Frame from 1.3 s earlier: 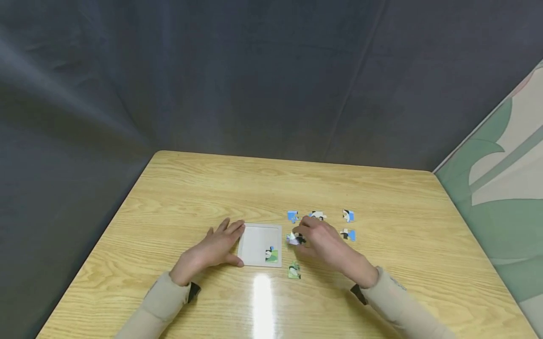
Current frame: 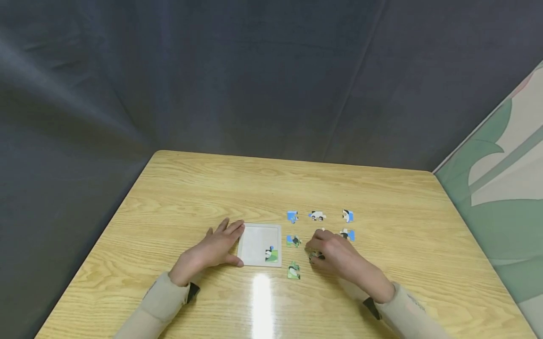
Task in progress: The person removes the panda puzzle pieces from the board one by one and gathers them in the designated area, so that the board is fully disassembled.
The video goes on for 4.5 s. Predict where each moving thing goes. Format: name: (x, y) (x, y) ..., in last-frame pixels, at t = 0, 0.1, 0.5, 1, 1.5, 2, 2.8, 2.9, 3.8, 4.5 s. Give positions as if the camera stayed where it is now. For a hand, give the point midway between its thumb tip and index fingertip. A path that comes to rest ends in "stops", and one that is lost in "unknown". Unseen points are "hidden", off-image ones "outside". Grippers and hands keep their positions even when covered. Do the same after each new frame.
green panda puzzle corner piece: (271, 254) (271, 254) (271, 254) (271, 254) (272, 255) (271, 254) (271, 255) (271, 255) (300, 245) (338, 256)
right hand: (314, 254) (306, 252) (281, 246) (279, 253) (283, 258) (278, 256) (276, 260) (276, 260) (307, 248) (343, 258)

